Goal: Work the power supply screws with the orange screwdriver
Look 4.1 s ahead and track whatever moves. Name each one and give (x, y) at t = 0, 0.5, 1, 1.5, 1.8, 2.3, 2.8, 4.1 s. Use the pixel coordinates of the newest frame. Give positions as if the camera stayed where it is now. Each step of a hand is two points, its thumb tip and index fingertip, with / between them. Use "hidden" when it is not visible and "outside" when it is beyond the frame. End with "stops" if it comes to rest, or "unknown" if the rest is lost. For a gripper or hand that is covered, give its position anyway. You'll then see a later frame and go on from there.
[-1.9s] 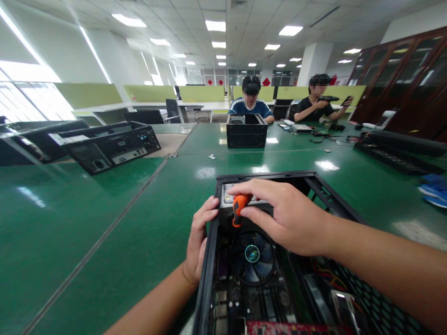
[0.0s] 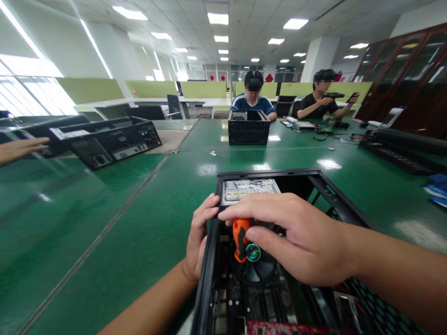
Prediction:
orange and black screwdriver: (241, 241) (242, 246) (240, 248) (277, 229) (275, 233) (276, 235) (283, 236) (271, 200)
left hand: (211, 238)/(209, 214) (208, 247)/(210, 214) unknown
right hand: (246, 230)/(211, 235) (216, 273)/(230, 255) (228, 257)/(216, 254) (274, 221)/(246, 226) (277, 229)/(253, 233) (281, 235)/(258, 240) (264, 252)/(264, 245) (265, 199)/(252, 197)

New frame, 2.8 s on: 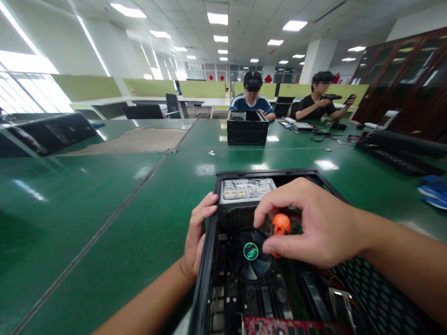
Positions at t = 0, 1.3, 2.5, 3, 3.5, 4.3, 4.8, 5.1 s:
orange and black screwdriver: (280, 233) (269, 198) (268, 199) (267, 195) (266, 198) (261, 202) (236, 210) (237, 212)
left hand: (213, 233)/(212, 211) (209, 228)/(209, 211) (208, 229)/(211, 211) (205, 230)/(212, 211) (207, 230)/(208, 212) (215, 237)/(215, 213) (211, 241)/(217, 213) (208, 241)/(216, 212)
right hand: (262, 249)/(262, 242) (263, 197)/(250, 195) (262, 198)/(249, 194) (268, 190)/(246, 178) (263, 200)/(251, 192) (262, 204)/(248, 194) (241, 207)/(220, 198) (242, 208)/(220, 200)

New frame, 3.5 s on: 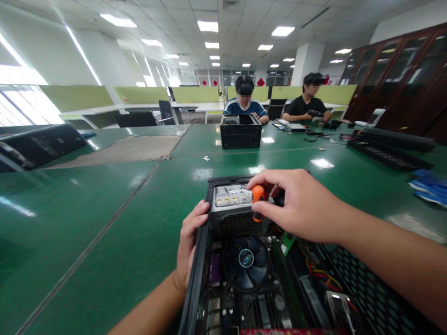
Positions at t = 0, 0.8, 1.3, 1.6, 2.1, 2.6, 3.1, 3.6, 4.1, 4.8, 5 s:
orange and black screwdriver: (258, 204) (253, 209) (227, 219) (228, 221) (229, 216) (230, 216) (230, 215) (235, 215) (226, 246) (219, 268) (221, 265)
left hand: (201, 240)/(202, 222) (209, 247)/(207, 222) (204, 253)/(209, 222) (201, 253)/(208, 221) (201, 253)/(207, 222) (204, 250)/(207, 222) (207, 249)/(208, 221) (208, 249)/(207, 221) (208, 249)/(205, 223) (206, 250)/(210, 220) (201, 251)/(204, 224)
right hand: (255, 206)/(243, 199) (253, 211)/(240, 201) (232, 216)/(210, 208) (233, 216)/(210, 209) (234, 211)/(215, 201) (235, 211)/(216, 202) (235, 212)/(217, 200) (236, 210)/(216, 202) (227, 242)/(199, 240) (225, 266)/(187, 273) (225, 263)/(192, 272)

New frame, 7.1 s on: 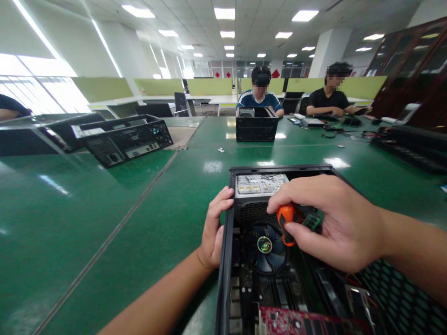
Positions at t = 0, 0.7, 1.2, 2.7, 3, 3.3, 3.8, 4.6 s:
orange and black screwdriver: (287, 226) (288, 227) (301, 231) (284, 189) (285, 186) (283, 189) stops
right hand: (289, 224)/(273, 225) (281, 230)/(287, 228) (272, 262)/(309, 224) (274, 180)/(269, 181) (277, 177)/(271, 178) (273, 182)/(269, 183) (280, 180)/(264, 177) (282, 182)/(262, 179)

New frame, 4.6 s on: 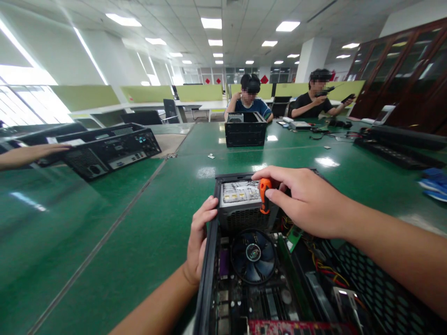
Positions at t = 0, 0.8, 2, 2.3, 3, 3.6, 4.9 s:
orange and black screwdriver: (265, 196) (242, 205) (236, 211) (240, 211) (240, 236) (237, 252) (239, 247)
right hand: (266, 190)/(247, 188) (248, 199)/(223, 187) (242, 206)/(216, 202) (238, 213)/(227, 208) (243, 230)/(216, 232) (234, 251)/(223, 253) (230, 253)/(223, 249)

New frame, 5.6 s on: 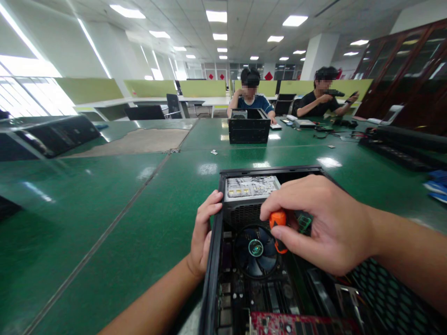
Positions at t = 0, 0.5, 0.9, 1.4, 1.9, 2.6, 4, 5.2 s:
orange and black screwdriver: (279, 232) (283, 234) (284, 232) (279, 227) (277, 186) (273, 193) (275, 192) (271, 194)
right hand: (278, 229)/(272, 234) (276, 231)/(277, 235) (270, 231)/(278, 233) (268, 231)/(269, 228) (278, 177)/(258, 173) (269, 184)/(255, 186) (269, 184)/(256, 185) (266, 190)/(261, 189)

